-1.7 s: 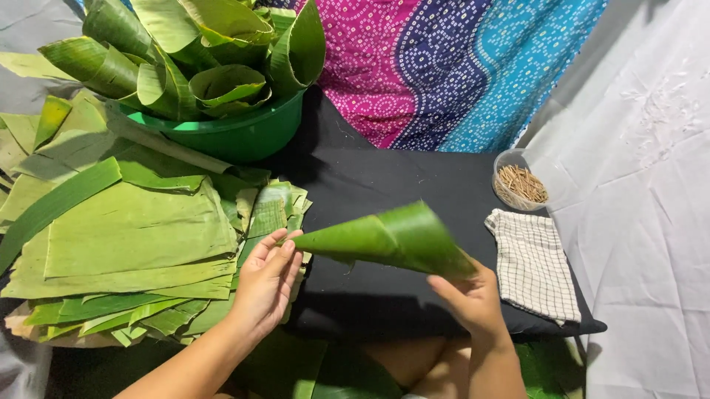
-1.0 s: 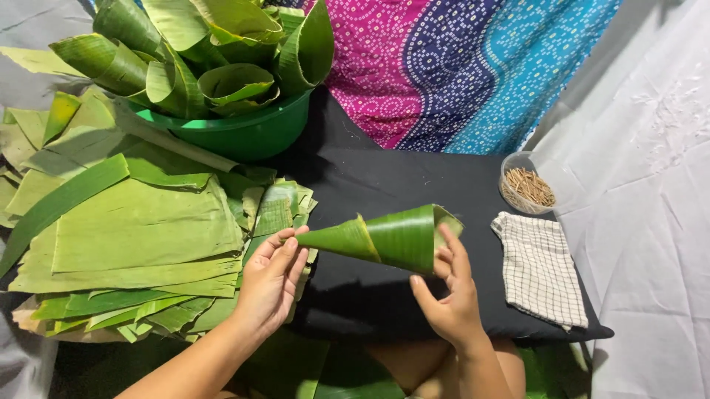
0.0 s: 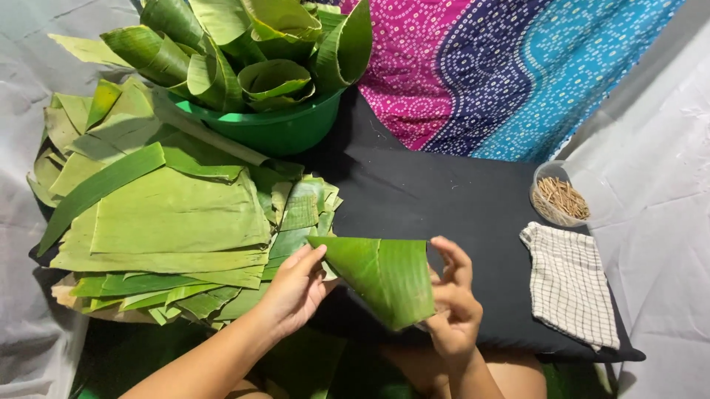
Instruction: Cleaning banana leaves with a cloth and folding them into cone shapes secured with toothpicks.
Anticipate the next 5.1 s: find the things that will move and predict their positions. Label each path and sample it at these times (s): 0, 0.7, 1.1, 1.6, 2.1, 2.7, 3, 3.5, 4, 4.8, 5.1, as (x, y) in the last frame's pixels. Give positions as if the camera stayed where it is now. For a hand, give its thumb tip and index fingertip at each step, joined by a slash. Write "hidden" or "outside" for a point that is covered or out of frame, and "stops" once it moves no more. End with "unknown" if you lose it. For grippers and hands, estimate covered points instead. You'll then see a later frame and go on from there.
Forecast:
rolled banana leaf cone: (383, 274) (407, 237) (413, 248) (403, 268) (405, 294) (419, 262) (413, 240) (411, 230) (409, 235) (435, 246) (434, 252)
left hand: (321, 248)/(335, 247) (356, 306)/(371, 291) (364, 287)/(372, 287) (324, 248)/(335, 252) (316, 243)/(325, 254) (315, 245)/(327, 242) (317, 251)/(325, 240) (320, 248)/(327, 245) (331, 264)/(336, 246) (339, 271)/(347, 254) (325, 254)/(331, 245)
right hand: (421, 310)/(419, 310) (410, 276)/(430, 238) (432, 255)/(443, 242) (463, 269)/(461, 230) (439, 288)/(434, 276) (468, 271)/(455, 262) (460, 261)/(488, 231) (441, 268)/(444, 254) (441, 268)/(440, 253) (461, 269)/(463, 253) (440, 294)/(448, 273)

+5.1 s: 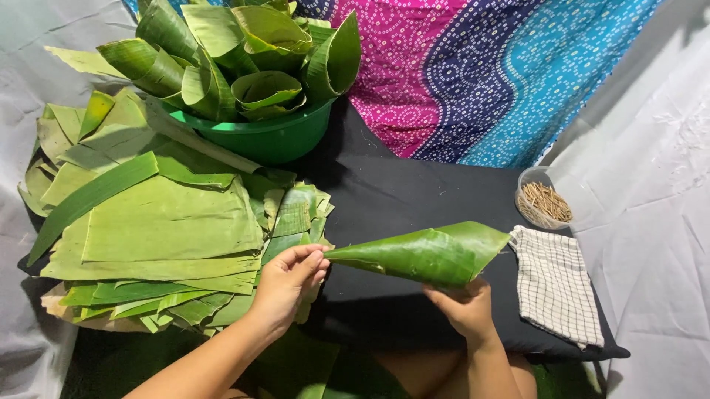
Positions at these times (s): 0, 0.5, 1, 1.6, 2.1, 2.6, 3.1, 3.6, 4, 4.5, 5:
rolled banana leaf cone: (424, 254) (413, 252) (388, 266) (376, 278) (355, 253) (352, 236) (361, 165) outside (242, 27) (223, 52) (223, 52)
left hand: (318, 257)/(323, 248) (308, 256)/(308, 239) (301, 249)/(293, 230) (308, 253)/(313, 238) (369, 306)/(334, 230) (345, 287)/(339, 236) (339, 222)/(320, 167) (258, 6)/outside (230, 55)/(209, 32) (254, 131)/(257, 121) (276, 311)/(273, 229)
right hand: (430, 296)/(438, 275) (455, 275)/(457, 259) (435, 295)/(427, 290) (441, 300)/(420, 279) (378, 307)/(382, 273) (393, 284)/(389, 247) (409, 174)/(414, 155) outside (267, 27)/(266, 15) (297, 87)/(296, 81) (320, 254)/(317, 240)

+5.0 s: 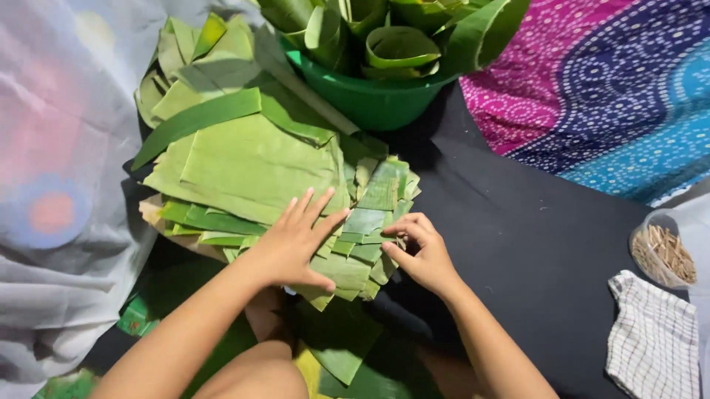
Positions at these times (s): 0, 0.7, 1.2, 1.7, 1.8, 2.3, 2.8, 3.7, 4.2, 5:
trapezoid banana leaf piece: hidden hidden hidden hidden hidden (355, 176) (358, 200) (463, 261) (498, 330) (565, 319)
bunch of pale banana leaf sheets: (255, 170) (255, 170) (246, 154) (253, 163) (254, 164) (251, 165) (274, 173) (259, 168) stops
left hand: (330, 291)/(347, 209) (320, 231)/(331, 201) (256, 175)/(248, 162) (321, 231)/(308, 181) (320, 226)/(308, 177) (303, 194)/(309, 188) (338, 237)/(339, 227) (391, 238)/(377, 194) (426, 281)/(437, 252) (445, 305)/(450, 265)
right hand: (385, 247)/(385, 231) (364, 225)/(354, 204) (348, 237)/(349, 209) (353, 231)/(348, 215) (354, 230)/(348, 217) (363, 221)/(358, 197) (367, 218)/(367, 217) (515, 237)/(553, 229) (510, 321)/(496, 270) (563, 311)/(558, 261)

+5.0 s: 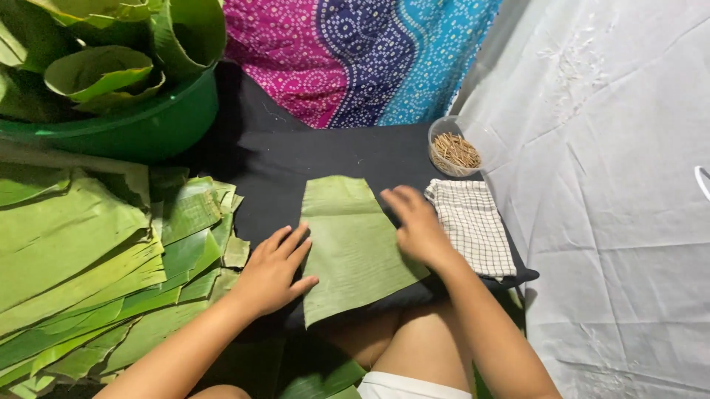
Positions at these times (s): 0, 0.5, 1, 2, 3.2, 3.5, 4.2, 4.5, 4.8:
trapezoid banana leaf piece: (349, 249) (357, 251) (357, 251) (357, 251) (365, 220) (368, 255) (356, 242) stops
white checked cloth: (472, 225) (448, 213) (337, 211) (340, 258) (483, 226) (483, 226) (451, 205) (335, 241) (370, 213)
left hand: (316, 280)/(308, 241) (318, 293)/(306, 245) (312, 294)/(300, 247) (314, 291)/(304, 250) (292, 216)/(293, 195) (294, 208)/(306, 201) (327, 280)/(295, 234) (323, 288)/(293, 246) (323, 290)/(292, 243)
right hand: (407, 230)/(385, 194) (452, 202)/(455, 190) (313, 220)/(313, 192) (315, 271)/(319, 236) (421, 206)/(430, 195) (394, 183)/(400, 168) (458, 201)/(461, 194) (307, 255)/(301, 226) (342, 217)/(343, 193)

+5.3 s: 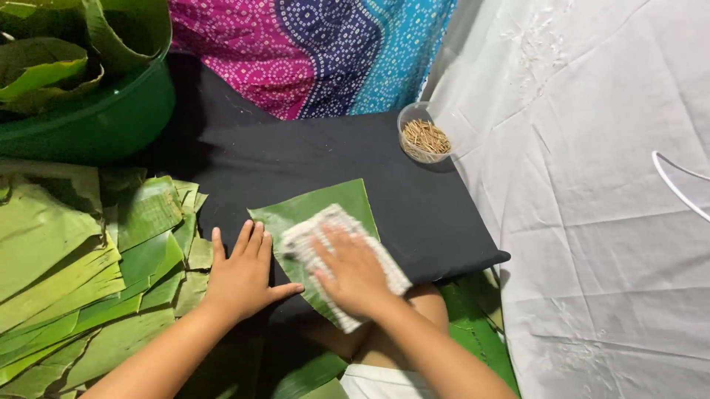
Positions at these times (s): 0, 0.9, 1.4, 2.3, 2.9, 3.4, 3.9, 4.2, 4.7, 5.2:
trapezoid banana leaf piece: (319, 222) (319, 222) (335, 208) (298, 259) (292, 257) (295, 265) (296, 260) (298, 260) (289, 260) (280, 272)
white checked cloth: (342, 264) (438, 219) stops
left hand: (301, 287)/(266, 239) (288, 275)/(260, 233) (267, 244)/(262, 233) (264, 253)/(271, 240) (267, 246)/(273, 250) (251, 255)/(272, 246) (257, 248)/(273, 262) (270, 252)/(267, 283) (255, 247)/(258, 255) (251, 255)/(261, 255)
right hand: (315, 272)/(310, 239) (344, 349)/(312, 290) (376, 215)/(352, 207) (382, 287)/(366, 255) (363, 201)/(346, 206) (395, 210)/(360, 243) (355, 234)/(344, 233) (327, 259)/(333, 245) (324, 275)/(325, 264) (328, 181)/(318, 231)

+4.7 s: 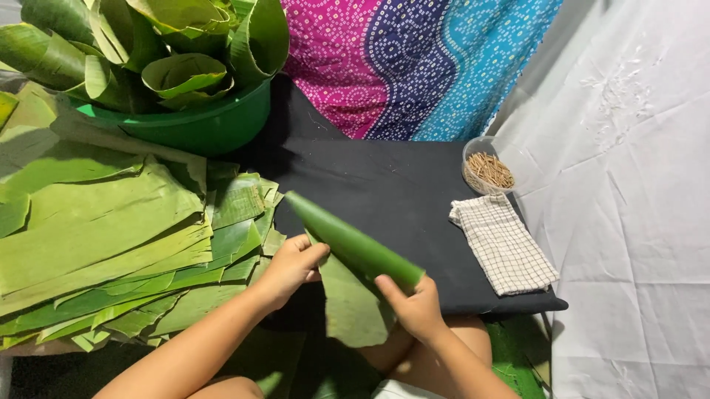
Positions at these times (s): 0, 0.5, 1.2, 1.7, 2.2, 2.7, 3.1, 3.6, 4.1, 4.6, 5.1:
trapezoid banana leaf piece: (355, 264) (348, 272) (381, 245) (384, 256) (383, 249) (391, 276) (391, 286) (385, 245) (394, 247) (405, 229) (402, 228)
left hand: (325, 249)/(326, 256) (323, 255)/(333, 255) (330, 262)/(340, 261) (336, 272)/(336, 246) (319, 238)/(322, 228) (344, 285)/(375, 234) (342, 316)/(353, 304) (323, 285)/(330, 271) (357, 299)/(347, 285) (354, 283)/(359, 284) (352, 273)/(342, 274)
right hand: (383, 284)/(384, 274) (395, 198)/(379, 243) (377, 246)/(376, 236) (381, 252)/(380, 250) (393, 264)/(416, 275) (386, 302)/(393, 309) (396, 298)/(390, 297) (413, 261)/(396, 268) (392, 288)/(383, 277) (418, 263)/(408, 237) (430, 225)/(407, 216)

